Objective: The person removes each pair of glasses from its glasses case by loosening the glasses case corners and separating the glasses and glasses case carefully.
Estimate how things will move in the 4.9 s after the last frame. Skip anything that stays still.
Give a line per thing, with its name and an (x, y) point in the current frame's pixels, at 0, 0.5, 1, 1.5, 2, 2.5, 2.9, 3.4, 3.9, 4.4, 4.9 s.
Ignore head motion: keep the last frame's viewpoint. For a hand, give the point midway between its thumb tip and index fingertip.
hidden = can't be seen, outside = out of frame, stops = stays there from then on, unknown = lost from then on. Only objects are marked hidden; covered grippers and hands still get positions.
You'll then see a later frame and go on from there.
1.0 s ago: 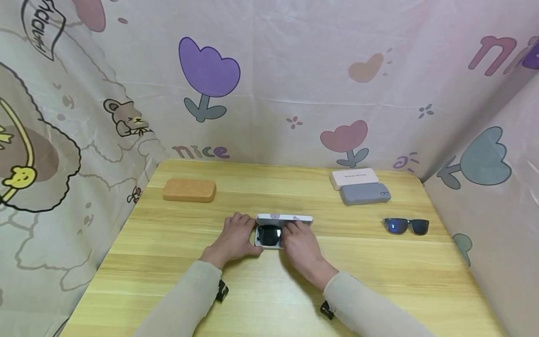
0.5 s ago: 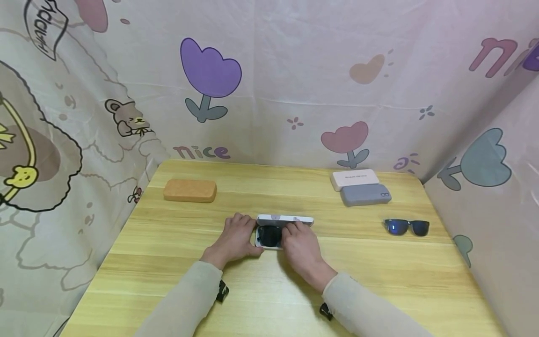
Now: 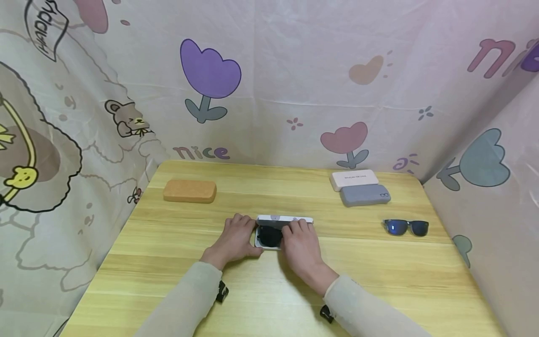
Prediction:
black sunglasses: (281, 235) (286, 235) (303, 240) (334, 237) (367, 239) (392, 243) (411, 246) (417, 245) stops
right hand: (282, 237) (287, 237) (303, 241) (333, 235) (366, 239) (391, 242) (411, 246) (417, 244) (391, 229) (333, 217) (304, 220)

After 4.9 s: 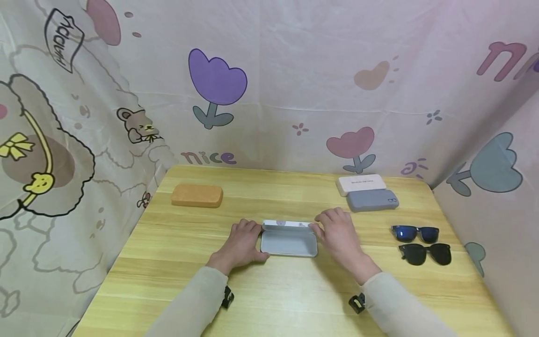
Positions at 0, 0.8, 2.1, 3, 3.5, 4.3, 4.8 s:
right hand: (309, 225) (303, 230) (304, 232) (303, 238) (304, 243) (302, 254) (301, 255)

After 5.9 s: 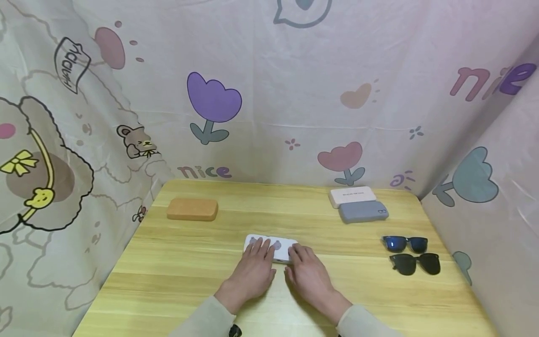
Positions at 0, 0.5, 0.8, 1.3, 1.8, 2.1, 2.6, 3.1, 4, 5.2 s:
white bear-print glasses case: (273, 248) (265, 246) (257, 243) (228, 236) (199, 231) (190, 230) (185, 230) stops
gray-blue glasses case: (364, 211) (364, 211) (364, 211) (364, 211) (364, 211) (364, 211) (364, 211) (364, 211) (353, 216) (308, 234)
left hand: (269, 260) (268, 258) (258, 254) (228, 245) (197, 237) (188, 235) (185, 233) (193, 235) (206, 229) (275, 238)
right hand: (284, 260) (279, 261) (276, 262) (284, 263) (291, 261) (294, 261) (303, 255) (345, 220) (346, 225) (300, 243)

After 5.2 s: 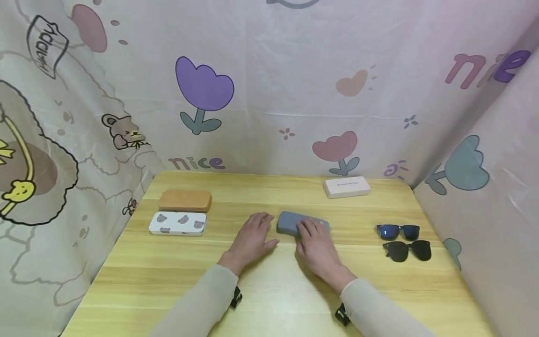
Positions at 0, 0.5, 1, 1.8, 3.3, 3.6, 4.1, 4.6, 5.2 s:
gray-blue glasses case: (303, 226) (291, 235) (284, 241) stops
left hand: (270, 230) (272, 235) (266, 241) (256, 245) stops
right hand: (295, 234) (281, 245) (280, 249) (286, 247) stops

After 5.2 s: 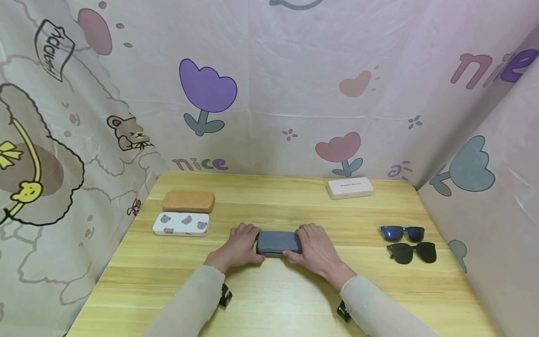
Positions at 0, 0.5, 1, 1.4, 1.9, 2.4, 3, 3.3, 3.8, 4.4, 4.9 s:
right hand: (286, 246) (286, 246) (286, 242) (288, 234) (292, 228) unknown

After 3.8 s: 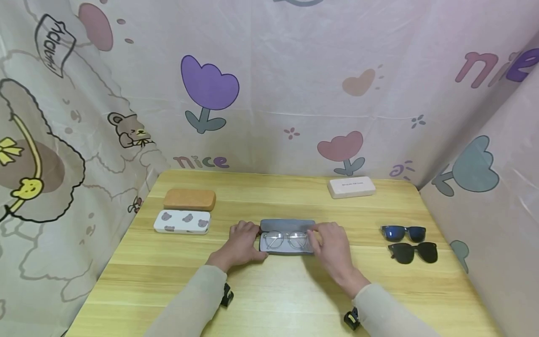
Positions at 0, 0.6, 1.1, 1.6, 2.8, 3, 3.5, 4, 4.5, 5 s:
clear wire-frame glasses: (286, 240) (282, 240) (281, 240) (282, 241) (301, 240) (312, 239) (344, 234) (357, 230) stops
right hand: (304, 233) (285, 239) (285, 240) (285, 243) (303, 241) (314, 241) (346, 235) (358, 231) (359, 230) (355, 225)

